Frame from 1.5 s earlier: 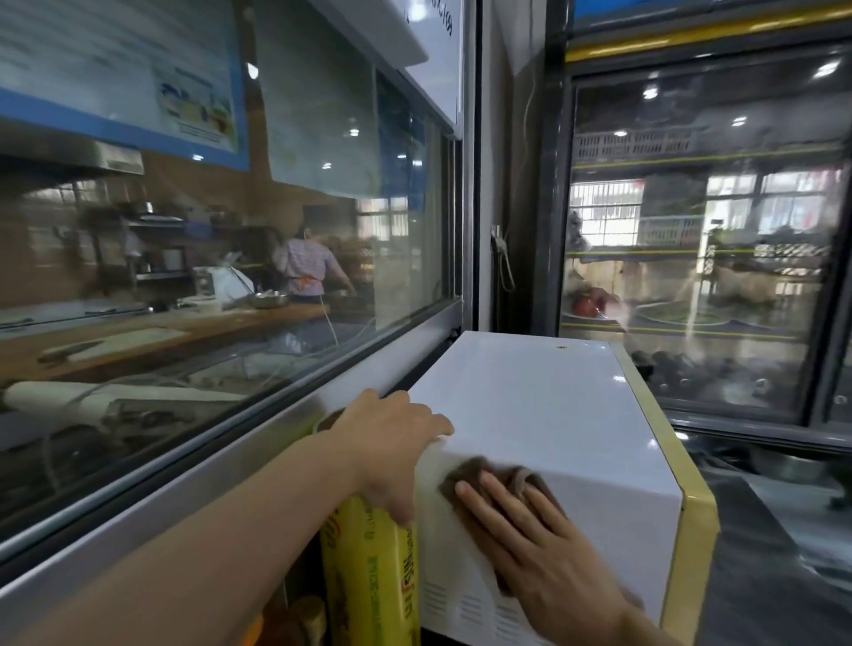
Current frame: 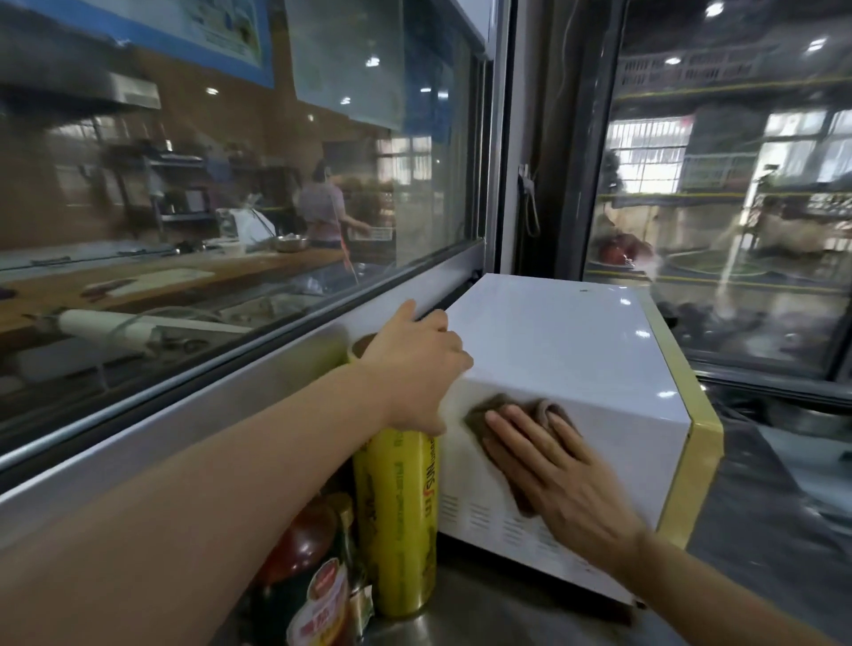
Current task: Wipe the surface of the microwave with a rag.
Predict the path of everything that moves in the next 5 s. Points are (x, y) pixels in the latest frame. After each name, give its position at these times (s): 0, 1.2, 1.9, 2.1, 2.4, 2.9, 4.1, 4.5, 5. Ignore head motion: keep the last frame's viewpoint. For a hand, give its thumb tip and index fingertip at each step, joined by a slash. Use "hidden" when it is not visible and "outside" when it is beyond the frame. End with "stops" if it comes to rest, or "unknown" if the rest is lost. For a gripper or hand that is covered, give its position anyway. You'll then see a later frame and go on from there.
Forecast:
brown rag: (513, 426) (489, 522) (499, 526) (461, 506) (541, 545) (503, 519) (643, 459) (673, 442) (663, 504)
left hand: (454, 422)/(473, 361) (446, 421)/(471, 371) (444, 419)/(469, 369) (442, 427)/(469, 373) (438, 425)/(463, 377) (460, 404)/(496, 368) (500, 429)/(541, 359) (509, 435)/(538, 361) (514, 434)/(536, 360)
right hand: (528, 483)/(490, 428) (524, 571)/(486, 548) (516, 565)/(491, 537) (486, 579)/(453, 546) (593, 611)/(537, 576) (558, 607)/(500, 554) (654, 513)/(618, 453) (655, 471)/(686, 416) (637, 504)/(729, 475)

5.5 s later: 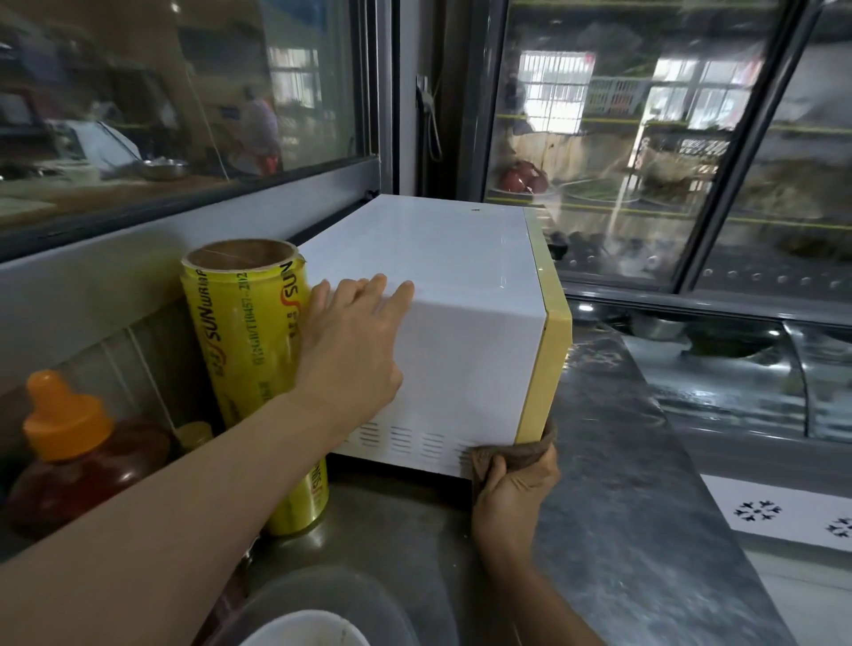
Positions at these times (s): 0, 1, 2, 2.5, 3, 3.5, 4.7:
brown rag: (511, 456) (385, 434) (491, 464) (535, 463) (668, 498) hidden hidden
left hand: (396, 349)/(408, 269) (342, 317)/(361, 259) (350, 334)/(361, 275) (353, 341)/(358, 266) (554, 492)/(506, 407) unknown
right hand: (494, 462)/(549, 426) (371, 494)/(357, 473) (564, 522)/(486, 476) (554, 544)/(518, 506) (691, 531)/(686, 476) unknown

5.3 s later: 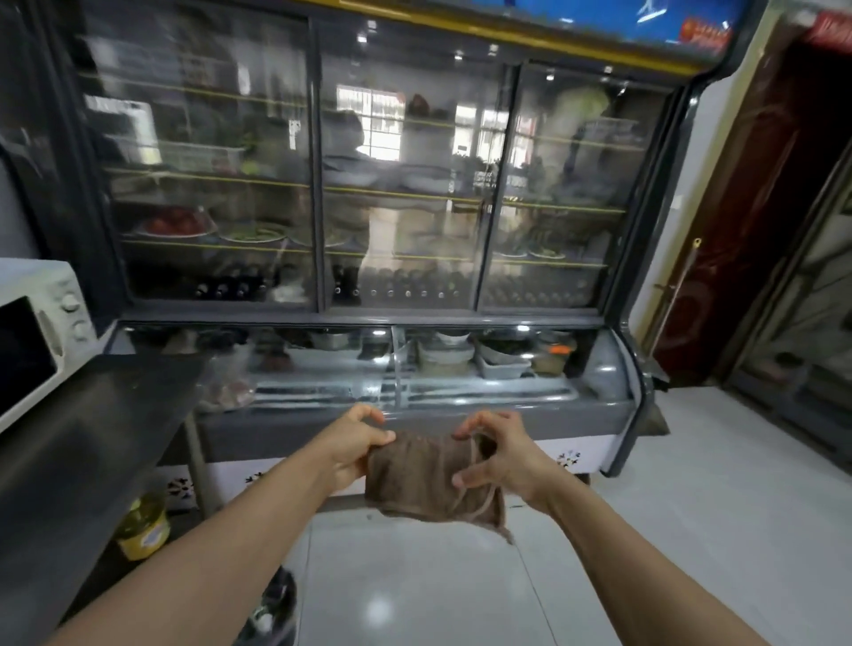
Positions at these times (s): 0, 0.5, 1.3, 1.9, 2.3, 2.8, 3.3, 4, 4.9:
brown rag: (429, 478) (432, 363) (375, 328) (285, 361) (257, 390) (230, 466) (210, 512) (233, 452) (233, 452)
left hand: (390, 443)/(391, 423) (402, 378)/(407, 367) (338, 374)/(328, 372) (269, 424)/(250, 431) (247, 454)/(231, 466) (216, 520)/(201, 527) (186, 558)/(171, 561) (225, 515)/(193, 528) (238, 383)/(214, 388)
right hand: (451, 483)/(455, 441) (450, 364)/(447, 363) (372, 364)/(358, 353) (289, 407)/(276, 394) (259, 432)/(249, 422) (228, 490)/(218, 483) (198, 524)/(185, 520) (228, 502)/(206, 492) (240, 374)/(218, 361)

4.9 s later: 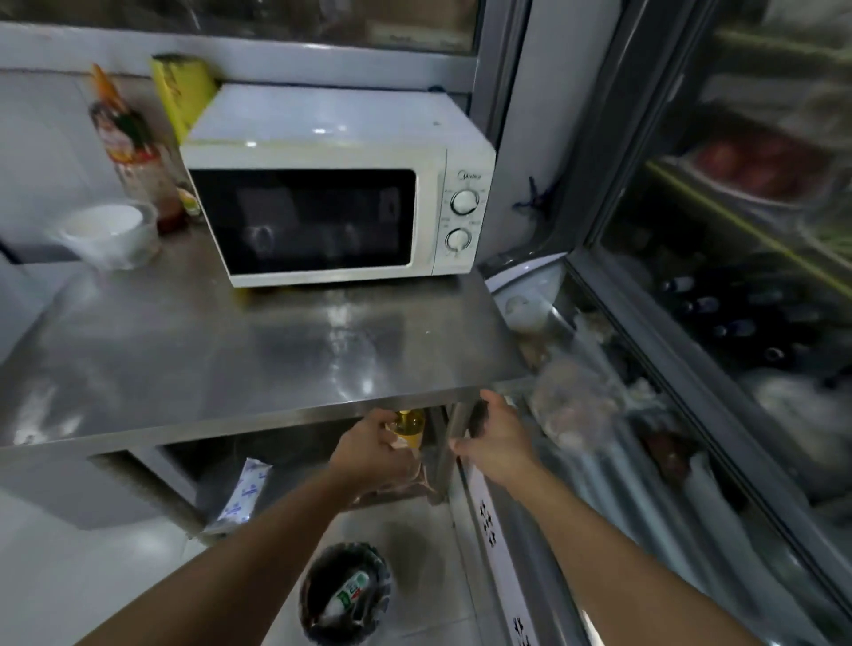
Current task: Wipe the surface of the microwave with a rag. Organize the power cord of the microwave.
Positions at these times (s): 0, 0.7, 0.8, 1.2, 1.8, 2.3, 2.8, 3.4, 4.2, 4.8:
black microwave power cord: (437, 89) (437, 89) (437, 89) (437, 89) (437, 89) (437, 89) (437, 89) (453, 144) (511, 102) (537, 70)
left hand: (416, 452)/(403, 420) (494, 283)/(453, 243) (497, 262)/(453, 224) (479, 179)/(445, 149) (464, 95)/(443, 67) (469, 82)/(455, 63) (476, 93)/(468, 74) (462, 94)/(457, 76) (491, 82)/(485, 60) (520, 80)/(516, 75)
right hand: (446, 443)/(469, 392) (552, 307)/(588, 235) (557, 287)/(594, 215) (533, 213)/(575, 158) (512, 144)/(550, 108) (495, 138)/(516, 121) (468, 160)/(485, 150) (443, 181)/(445, 176) (514, 141)/(509, 134) (534, 97)/(540, 80)

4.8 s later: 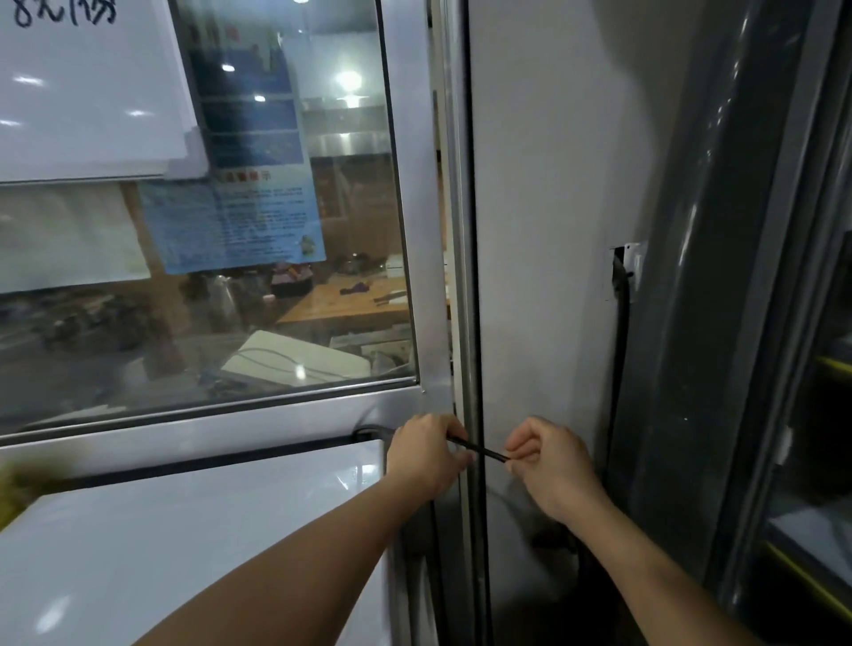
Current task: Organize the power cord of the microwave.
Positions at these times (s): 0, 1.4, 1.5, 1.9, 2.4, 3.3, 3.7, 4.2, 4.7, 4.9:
black microwave power cord: (493, 454) (524, 403) (533, 456) hidden hidden (808, 88) (670, 158) (630, 276) (463, 341) (469, 348)
left hand: (474, 447)/(468, 435) (498, 334)/(505, 333) (479, 326)/(485, 327) (435, 311)/(439, 315) (517, 409)/(501, 372) (486, 404)/(475, 382) (476, 374)/(457, 324) (461, 370)/(467, 359) (464, 375)/(473, 365) (450, 379)/(457, 362)
right hand: (506, 463)/(506, 451) (547, 386)/(544, 391) (544, 405)/(544, 382) (597, 452)/(584, 468) (743, 318)/(741, 335) (719, 266)/(709, 251) (699, 296)/(692, 277) (666, 385)/(652, 346) (550, 349)/(522, 330) (554, 351)/(529, 347)

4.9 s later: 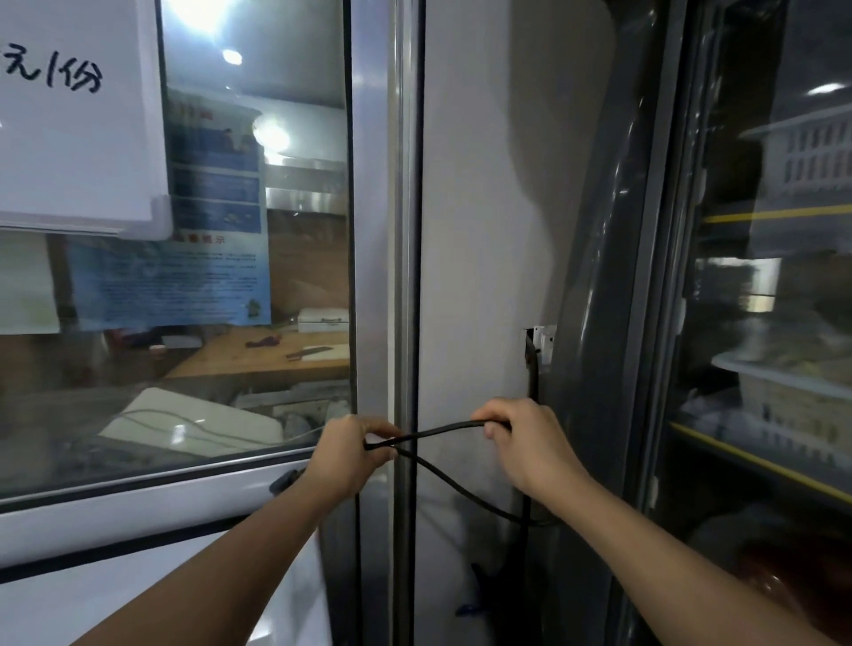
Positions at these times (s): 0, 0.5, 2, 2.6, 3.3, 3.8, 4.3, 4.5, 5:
black microwave power cord: (466, 425) (453, 456) (386, 477) (376, 467) (373, 461) (368, 464) (366, 472) (370, 468) (364, 474)
left hand: (396, 445)/(401, 428) (373, 461)/(378, 451) (325, 474)/(329, 464) (282, 495)/(278, 494) (281, 490)/(282, 468) (280, 494)/(280, 471) (275, 495)/(276, 475) (281, 491)/(280, 470) (278, 487)/(279, 467)
right hand: (490, 418)/(469, 414) (497, 462)/(485, 424) (392, 487)/(393, 490) (387, 488)/(390, 493) (384, 483)/(386, 488) (378, 484)/(383, 492) (380, 491)/(384, 500) (386, 487)/(390, 495) (371, 500)/(374, 505)

